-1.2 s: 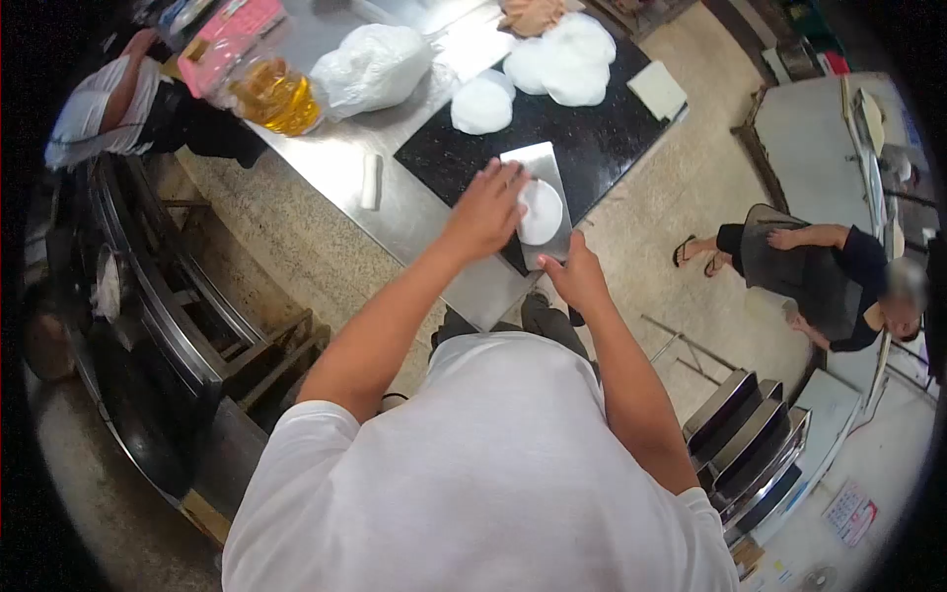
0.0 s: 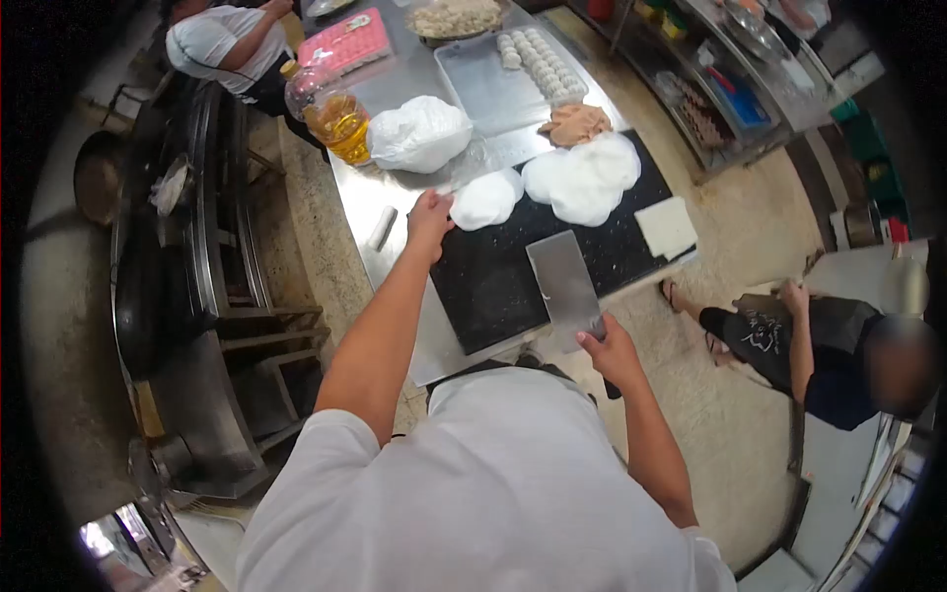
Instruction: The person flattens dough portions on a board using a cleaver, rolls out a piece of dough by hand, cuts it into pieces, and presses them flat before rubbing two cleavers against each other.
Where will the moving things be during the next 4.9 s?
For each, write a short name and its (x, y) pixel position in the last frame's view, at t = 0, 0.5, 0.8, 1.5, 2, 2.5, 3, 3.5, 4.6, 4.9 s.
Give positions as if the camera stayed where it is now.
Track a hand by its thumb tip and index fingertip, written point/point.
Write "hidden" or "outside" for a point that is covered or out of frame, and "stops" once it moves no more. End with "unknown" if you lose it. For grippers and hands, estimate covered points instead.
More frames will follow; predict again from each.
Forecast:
black-handled cleaver: (567, 292) (514, 237) (457, 272) (333, 318) (365, 384) (501, 513) (565, 544) outside outside outside
left hand: (448, 193)/(442, 189) (518, 269)/(514, 253) (429, 277)/(425, 279) (320, 337)/(324, 346) (356, 419)/(354, 421) (476, 495)/(474, 496) (510, 528)/(501, 518) (489, 558)/(485, 548) outside outside/(483, 591)
right hand: (578, 333)/(590, 325) (549, 288)/(561, 277) (494, 321)/(506, 305) (342, 378)/(360, 372) (366, 435)/(383, 431) (486, 534)/(497, 528) (524, 565)/(529, 560) outside/(511, 587) (563, 587)/(571, 591) (572, 577)/(575, 579)

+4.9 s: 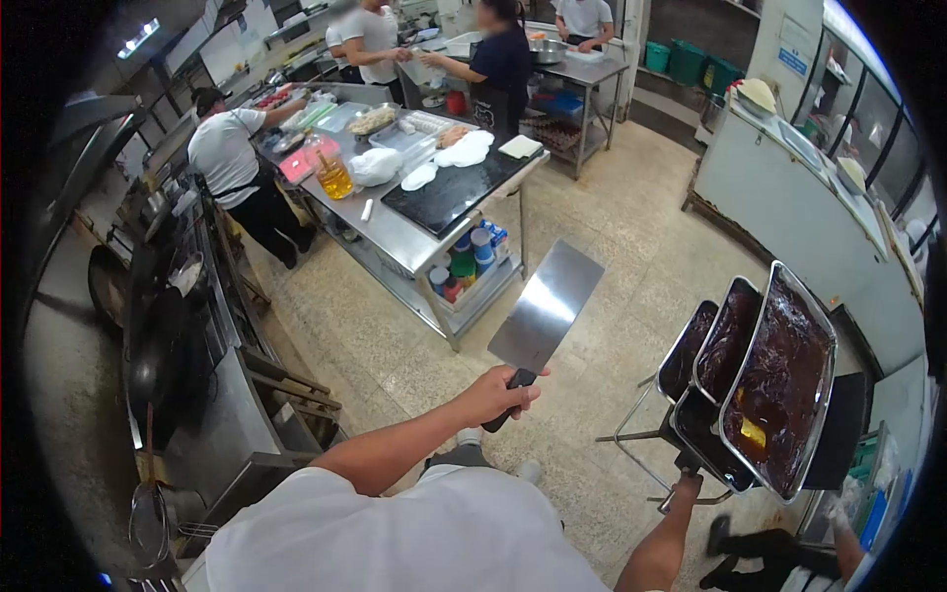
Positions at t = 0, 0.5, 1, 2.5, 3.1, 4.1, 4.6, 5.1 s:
black-handled cleaver: (546, 309) (517, 305) (415, 258) (327, 322) (319, 317) (328, 341) (330, 337) (334, 335)
steel-handled cleaver: hidden (639, 486) (542, 353) (330, 278) (336, 253) (318, 292) (332, 282) (337, 283)
left hand: (538, 392)/(544, 373) (521, 383)/(526, 366) (426, 328)/(435, 312) (345, 346)/(350, 331) (325, 359)/(339, 341) (334, 372)/(347, 356) (335, 366)/(350, 351) (340, 363)/(354, 349)
right hand: (683, 467)/(690, 473) (613, 512)/(619, 505) (531, 393)/(536, 391) (358, 279)/(364, 270) (351, 266)/(363, 260) (336, 288)/(346, 278) (348, 292)/(359, 285) (348, 298)/(360, 292)

